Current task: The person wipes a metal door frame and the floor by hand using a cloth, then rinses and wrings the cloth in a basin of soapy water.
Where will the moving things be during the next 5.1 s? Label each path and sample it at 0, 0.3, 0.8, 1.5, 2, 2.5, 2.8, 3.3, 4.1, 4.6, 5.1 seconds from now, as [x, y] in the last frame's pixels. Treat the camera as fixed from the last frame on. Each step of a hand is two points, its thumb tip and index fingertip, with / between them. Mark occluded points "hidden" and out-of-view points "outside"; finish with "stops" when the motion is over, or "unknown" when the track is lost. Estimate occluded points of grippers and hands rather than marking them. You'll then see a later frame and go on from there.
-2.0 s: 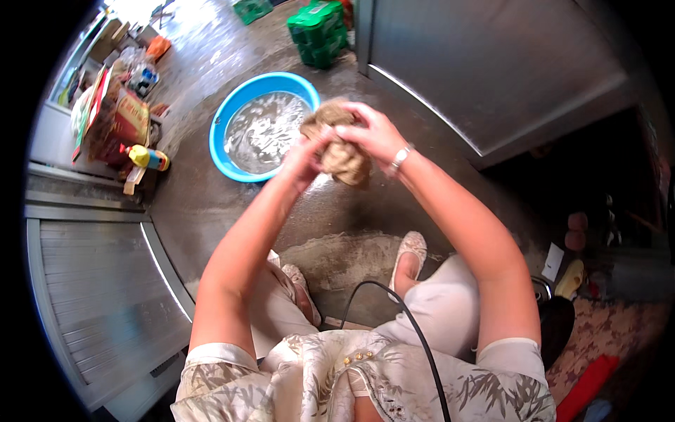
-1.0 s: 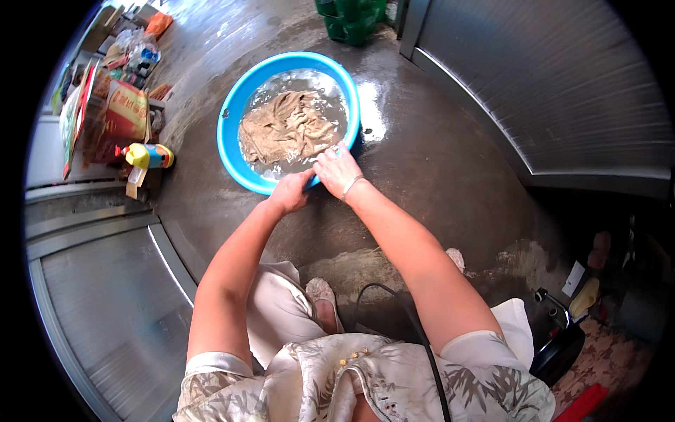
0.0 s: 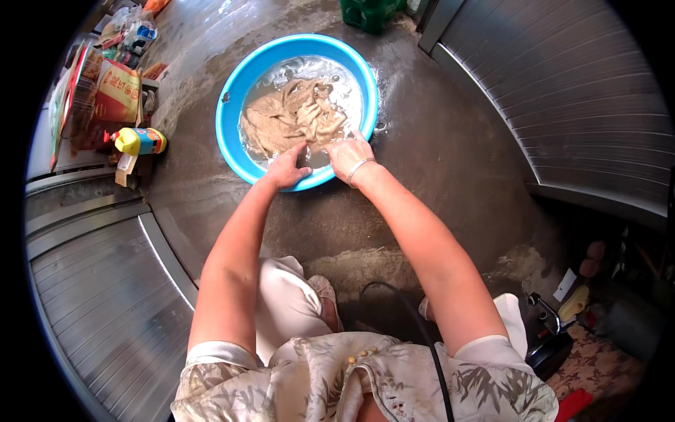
beige cloth: [293, 116] [290, 122] [295, 119] [257, 121] [290, 116] [289, 119] [241, 128] [278, 136] [274, 135] [253, 135] [267, 133]
left hand: [307, 173]/[302, 142] [311, 165]/[308, 149] [310, 157]/[312, 132] [251, 109]/[274, 102] [273, 114]/[280, 108] [269, 120]/[272, 132] [241, 117]/[274, 110] [260, 130]/[270, 127] [261, 133]/[267, 142] [254, 128]/[259, 120] [274, 143]/[261, 144]
right hand: [335, 154]/[332, 151] [361, 149]/[350, 142] [349, 129]/[324, 117] [237, 140]/[252, 132] [299, 90]/[308, 94] [309, 118]/[303, 104] [230, 152]/[236, 138] [279, 116]/[289, 117] [288, 131]/[286, 129] [238, 141]/[247, 137] [289, 117]/[280, 109]

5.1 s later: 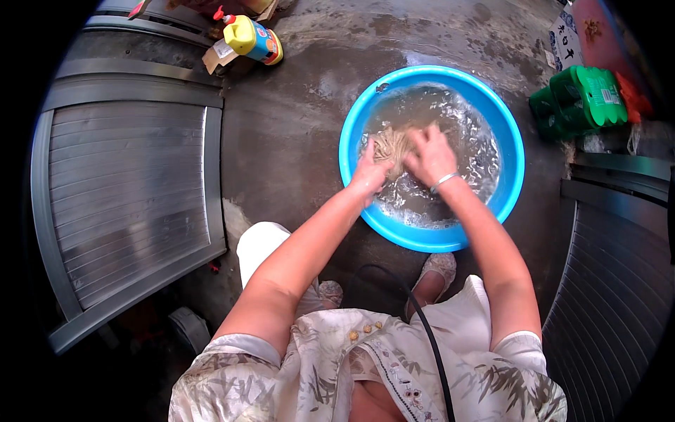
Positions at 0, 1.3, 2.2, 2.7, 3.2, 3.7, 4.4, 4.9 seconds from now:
beige cloth: [394, 151] [421, 145] [440, 135] [432, 130] [419, 145] [395, 117] [407, 146] [397, 159]
left hand: [393, 162]/[378, 145] [378, 148]/[366, 133] [421, 178]/[427, 140] [399, 169]/[400, 144] [390, 174]/[397, 169] [399, 155]/[404, 95] [398, 152]/[392, 141] [383, 143]/[400, 142]
right hand: [422, 149]/[420, 134] [481, 124]/[489, 126] [479, 117]/[467, 112] [488, 94]/[486, 89] [444, 157]/[438, 138] [413, 134]/[417, 114] [431, 157]/[432, 145] [339, 180]/[357, 178]

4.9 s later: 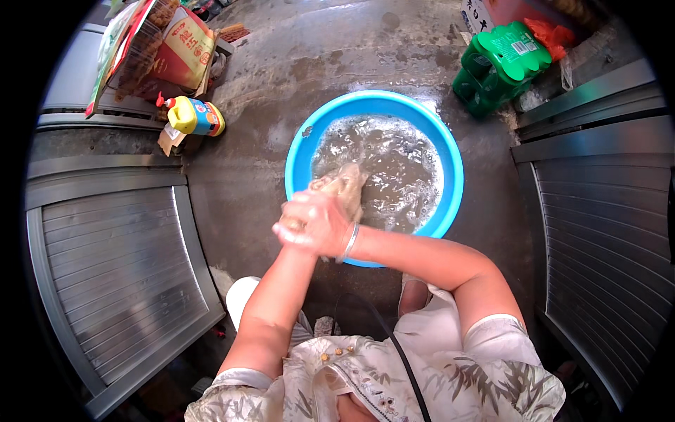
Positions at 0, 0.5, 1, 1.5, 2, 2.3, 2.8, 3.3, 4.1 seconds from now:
beige cloth: [335, 193] [348, 180] [327, 190] [348, 192] [345, 183] [303, 172] [355, 187] [342, 195] [341, 193]
left hand: [325, 181]/[340, 176] [333, 175]/[326, 169] [318, 171]/[344, 171] [336, 175]/[341, 170] [361, 197]/[339, 151] [352, 182]/[336, 150] [364, 195]/[363, 166] [318, 165]/[344, 152] [293, 155]/[334, 142]
right hand: [282, 228]/[298, 221] [370, 175]/[368, 165] [298, 230]/[294, 229] [361, 163]/[365, 160] [356, 183]/[342, 165] [314, 187]/[297, 143] [375, 160]/[351, 179] [350, 187]/[334, 178] [347, 188]/[325, 189]

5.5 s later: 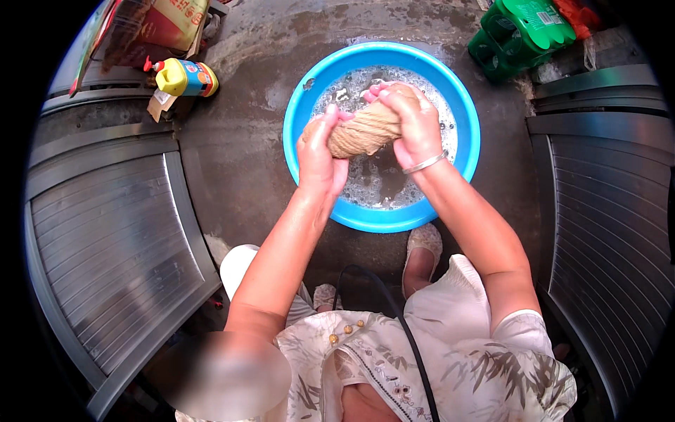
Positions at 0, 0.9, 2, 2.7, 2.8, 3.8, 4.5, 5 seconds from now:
blue plastic basin: [382, 137] [382, 137] [382, 137] [382, 137] [382, 137] [284, 195] hidden hidden
beige cloth: [365, 130] [349, 194] [272, 177] [279, 176] [280, 178] [134, 295] hidden hidden
steel wool scourer: hidden hidden [406, 135] [423, 111] [442, 115] [581, 120] hidden hidden
left hand: [331, 108]/[339, 111] [389, 170]/[370, 180] [280, 166]/[287, 156] [284, 168]/[289, 156] [285, 167]/[290, 154] [120, 281]/[130, 234] unknown
right hand: [383, 92]/[381, 85] [326, 238]/[327, 233] [395, 132]/[400, 105] [414, 122]/[416, 93] [432, 121]/[443, 93] [563, 127]/[572, 67] unknown

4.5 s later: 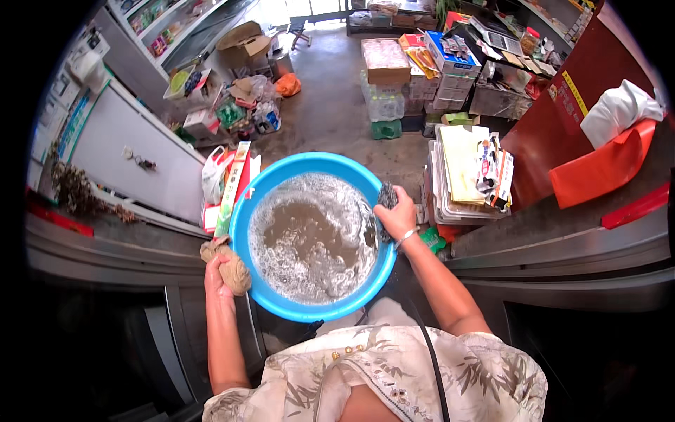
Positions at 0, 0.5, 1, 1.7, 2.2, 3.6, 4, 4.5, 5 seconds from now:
blue plastic basin: [314, 236] [345, 105] [394, 69] [457, 59] [501, 70] [598, 112] [608, 122] [613, 128] [616, 131]
beige cloth: [229, 267] [251, 117] [329, 51] [421, 32] [473, 42] [585, 86] [597, 99] [603, 107] [607, 114]
steel wool scourer: [387, 203] [414, 87] [451, 76] [502, 83] [538, 95] [617, 135] [624, 145] [626, 146] [629, 148]
left hand: [225, 258]/[226, 245] [253, 108]/[256, 105] [332, 44]/[336, 42] [424, 28]/[429, 29] [477, 38]/[480, 40] [588, 84]/[588, 86] [600, 98]/[600, 99] [605, 107]/[605, 107] [609, 114]/[608, 115]
right hand: [377, 205]/[390, 187] [404, 87]/[414, 82] [444, 70]/[453, 71] [498, 77]/[504, 79] [537, 91]/[540, 92] [616, 130]/[618, 134] [623, 140]/[625, 144] [625, 143]/[627, 146] [628, 145]/[629, 147]

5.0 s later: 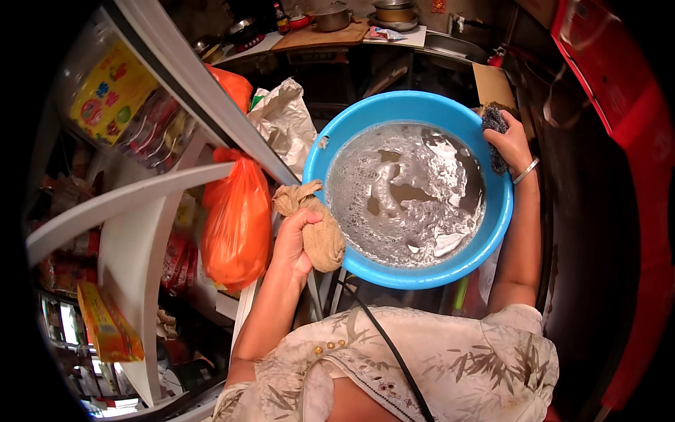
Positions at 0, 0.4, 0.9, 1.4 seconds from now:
blue plastic basin: [407, 189] [415, 144] [403, 83] [403, 73]
beige cloth: [314, 227] [336, 176] [337, 103] [346, 87]
steel wool scourer: [495, 134] [486, 101] [461, 55] [443, 56]
left hand: [318, 215]/[322, 200] [336, 165]/[340, 158] [337, 94]/[339, 91] [348, 81]/[349, 80]
right hand: [486, 133]/[487, 119] [476, 101]/[475, 92] [453, 52]/[455, 48] [438, 54]/[442, 50]

